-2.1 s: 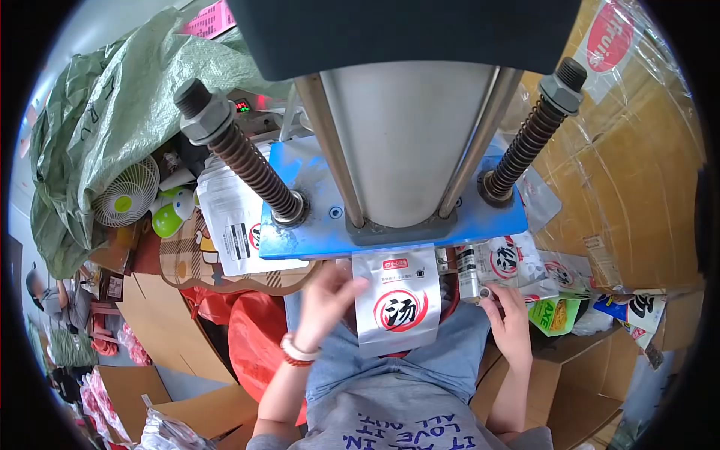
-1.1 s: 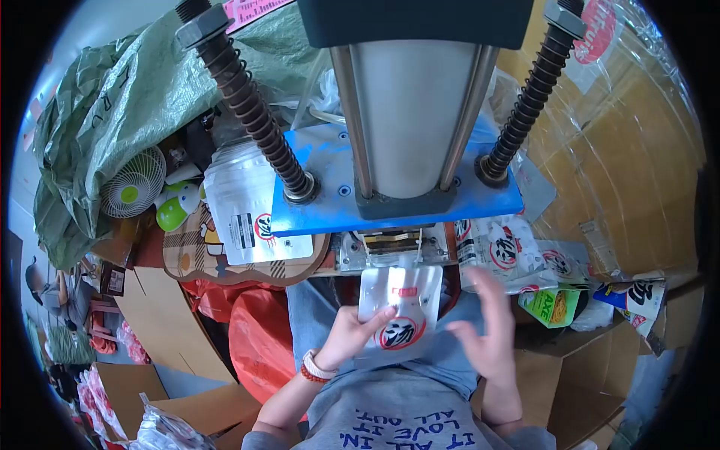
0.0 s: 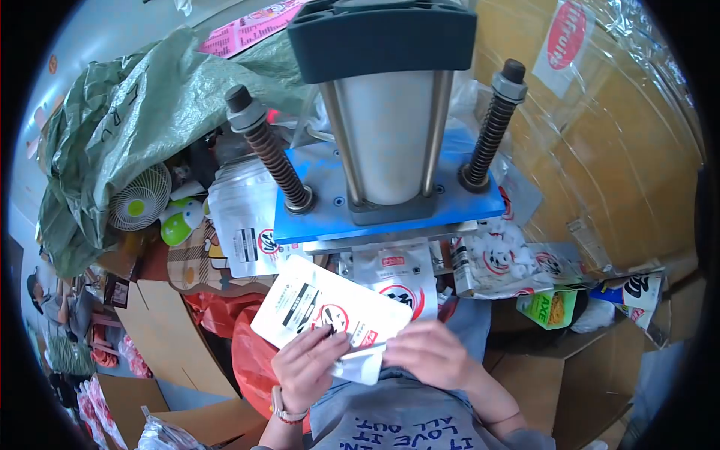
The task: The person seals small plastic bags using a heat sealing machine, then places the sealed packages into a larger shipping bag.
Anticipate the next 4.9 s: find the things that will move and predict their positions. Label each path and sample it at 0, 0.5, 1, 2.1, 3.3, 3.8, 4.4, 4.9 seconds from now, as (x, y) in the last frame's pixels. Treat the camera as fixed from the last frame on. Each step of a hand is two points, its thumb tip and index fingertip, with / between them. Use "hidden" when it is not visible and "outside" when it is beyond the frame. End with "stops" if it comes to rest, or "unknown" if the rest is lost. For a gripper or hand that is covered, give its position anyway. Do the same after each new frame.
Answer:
white printed pouch: (331, 318) (393, 310) (394, 298) hidden hidden hidden hidden hidden
white printed pouch: (250, 233) (250, 233) (250, 233) (396, 298) hidden hidden hidden hidden
white printed pouch: hidden hidden hidden hidden hidden hidden (389, 335) (398, 308)
white plastic spout: (388, 343) (394, 253) hidden hidden hidden hidden hidden hidden
left hand: (328, 350)/(343, 342) (381, 297)/(386, 300) (303, 285)/(277, 251) (385, 288)/(390, 283) unknown
right hand: (397, 363)/(385, 354) (478, 302)/(499, 263) (480, 290)/(482, 284) (484, 265)/(496, 245) unknown

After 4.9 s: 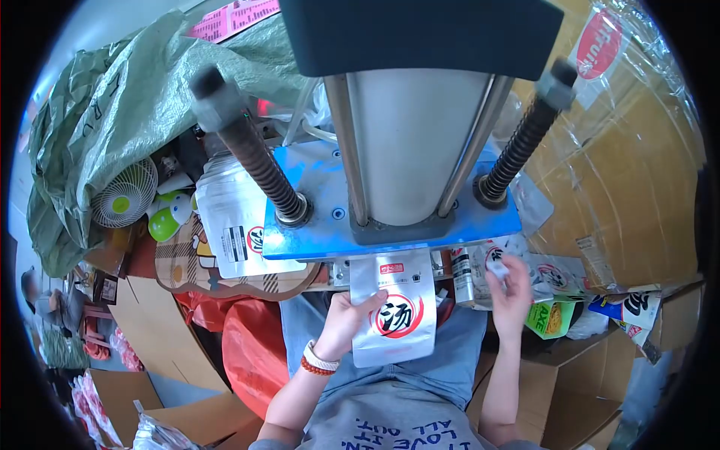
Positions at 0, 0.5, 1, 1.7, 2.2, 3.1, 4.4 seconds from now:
white printed pouch: (238, 231) (238, 231) (238, 231) (271, 288) (291, 328) (382, 335) (396, 323)
white printed pouch: hidden hidden hidden (242, 237) (242, 237) (242, 237) (378, 392)
white plastic spout: (497, 268) hidden hidden (413, 366) (405, 347) (403, 311) hidden
left hand: (383, 293)/(388, 292) (279, 243)/(257, 203) (275, 238)/(258, 208) (285, 305)/(283, 288) (287, 329)/(291, 321) (375, 347)/(379, 343) (364, 387)/(372, 377)
right hand: (489, 281)/(502, 264) (385, 320)/(384, 306) (530, 312)/(537, 292) (412, 373)/(422, 359) (404, 363)/(413, 353) (409, 356)/(421, 313) (402, 424)/(408, 395)

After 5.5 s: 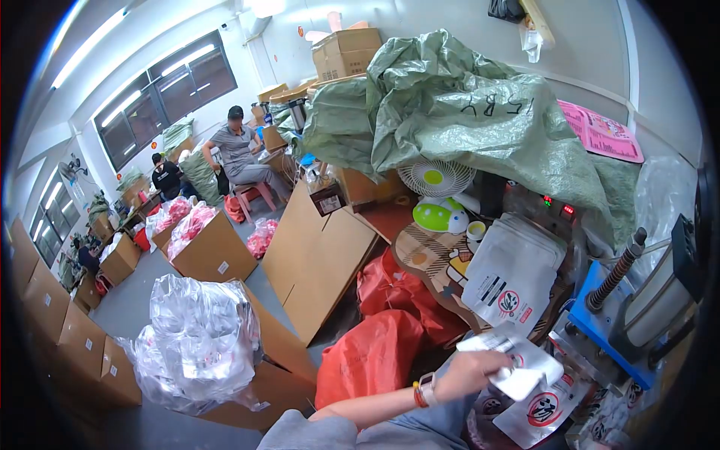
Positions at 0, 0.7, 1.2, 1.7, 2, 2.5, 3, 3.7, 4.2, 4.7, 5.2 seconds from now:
white printed pouch: (512, 360) (586, 416) (566, 413) (578, 394) (578, 395) (578, 395) hidden hidden hidden hidden hidden
white printed pouch: (509, 283) (509, 283) (509, 283) (509, 283) (503, 321) (552, 409) (567, 398) (577, 396) hidden hidden hidden
white printed pouch: hidden hidden hidden hidden hidden (535, 293) (535, 293) (535, 366) (546, 416) (556, 404) (556, 404)
white printed pouch: hidden hidden hidden hidden hidden hidden hidden (533, 293) (533, 293) (533, 293) (532, 381)
white plastic spout: hidden hidden hidden hidden hidden hidden hidden (573, 446) (569, 384) hidden hidden
left hand: (498, 372)/(510, 363) (509, 437)/(524, 435) (531, 419)/(529, 421) (554, 390)/(554, 391) (496, 347)/(509, 323) (502, 413)/(522, 412) (551, 393)/(551, 394) (499, 372)/(517, 369) (537, 412)/(533, 415) (531, 361)/(535, 313) (490, 386)/(514, 385)
right hand: (584, 449)/(598, 442) outside/(558, 449) (564, 430)/(594, 414) (578, 441)/(586, 435) (579, 448)/(591, 441) outside/(544, 446) (611, 430)/(625, 425) (553, 448)/(581, 437) (561, 441)/(607, 419) (572, 438)/(586, 431) outside

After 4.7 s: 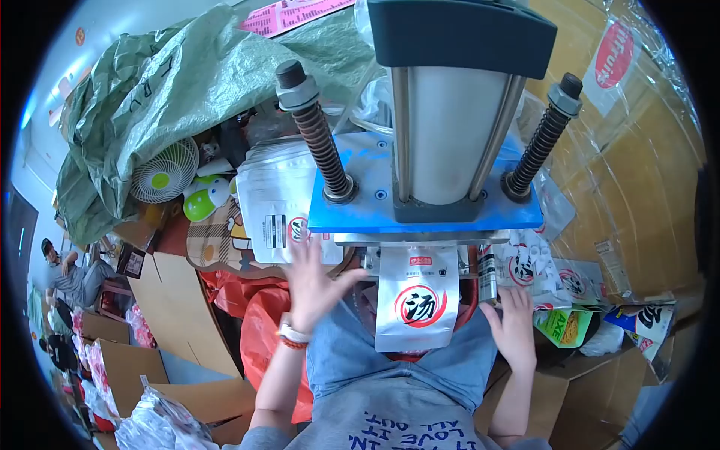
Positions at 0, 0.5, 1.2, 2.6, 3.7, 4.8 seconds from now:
white printed pouch: (281, 220) (349, 312) (425, 328) (424, 309) hidden hidden
white printed pouch: hidden (286, 220) (286, 220) (360, 326) (389, 331) (421, 299)
white printed pouch: hidden hidden hidden (285, 219) (285, 219) (313, 273)
white plastic spout: hidden (485, 366) (435, 305) hidden hidden hidden
left hand: (357, 273)/(315, 231) (327, 334)/(344, 320) (409, 337)/(411, 335) (351, 341)/(365, 329) (372, 350)/(387, 339) (312, 293)/(315, 277)
right hand: (487, 307)/(500, 289) (482, 370)/(482, 372) (438, 327)/(471, 295) (455, 400)/(455, 378) (452, 361)/(442, 347) (508, 333)/(519, 317)

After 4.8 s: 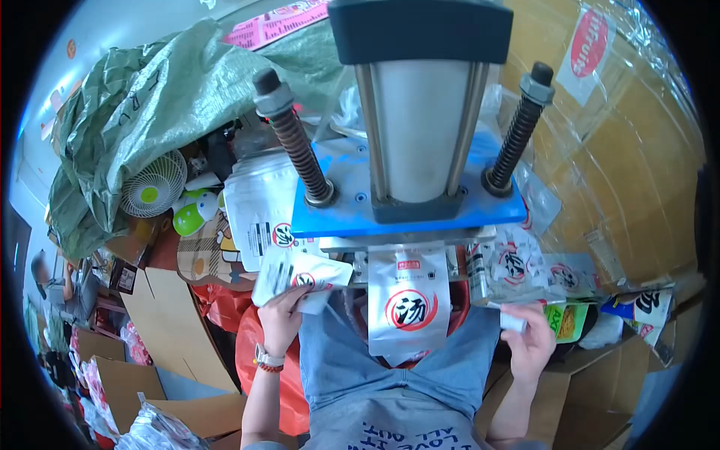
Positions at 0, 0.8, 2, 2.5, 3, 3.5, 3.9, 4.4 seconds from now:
white printed pouch: (302, 281) (404, 307) (411, 317) hidden hidden hidden hidden hidden
white printed pouch: (266, 220) (266, 220) (410, 355) (397, 307) (410, 312) (410, 312) (410, 312) hidden
white printed pouch: hidden hidden (269, 226) (269, 226) (310, 290) (377, 350) (421, 328) (404, 303)
white plastic spout: (513, 322) (406, 246) (412, 280) hidden hidden hidden hidden hidden
white plastic spout: hidden hidden hidden hidden (495, 343) (442, 373) (435, 305) hidden
left hand: (302, 302)/(304, 286) (394, 291)/(399, 292) (391, 360)/(399, 351) (392, 284)/(386, 272) (302, 310)/(305, 297) (363, 359)/(371, 347) (400, 343)/(403, 341) (368, 275)/(347, 256)
right hand: (501, 330)/(510, 313) (515, 314)/(538, 279) (412, 372)/(430, 325) (492, 290)/(493, 287) (476, 354)/(484, 329) (430, 382)/(443, 357) (428, 352)/(449, 298) (491, 297)/(492, 290)

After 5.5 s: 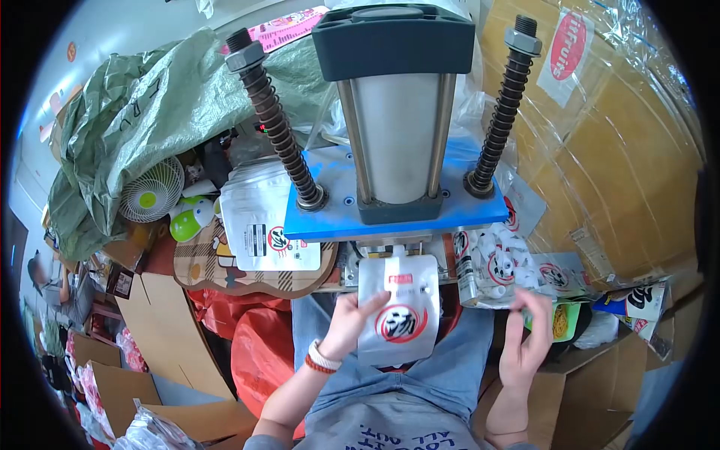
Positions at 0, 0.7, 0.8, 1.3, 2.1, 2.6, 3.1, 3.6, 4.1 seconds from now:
white printed pouch: (266, 227) (273, 294) (281, 309) (331, 403) (394, 369) (416, 354) (412, 360) (407, 366) (398, 304)
left hand: (386, 297)/(391, 298) (294, 309)/(294, 294) (297, 319)/(296, 303) (373, 383)/(384, 370) (379, 367)/(379, 375) (398, 384)/(394, 392) (396, 389)/(399, 392) (397, 357)/(402, 361) (384, 282)/(389, 281)
right hand: (509, 314)/(519, 289) (494, 309)/(494, 295) (479, 346)/(489, 323) (432, 377)/(427, 365) (466, 362)/(465, 349) (602, 333)/(595, 330) (598, 328)/(593, 323) (595, 329)/(591, 324) (578, 332)/(571, 324)

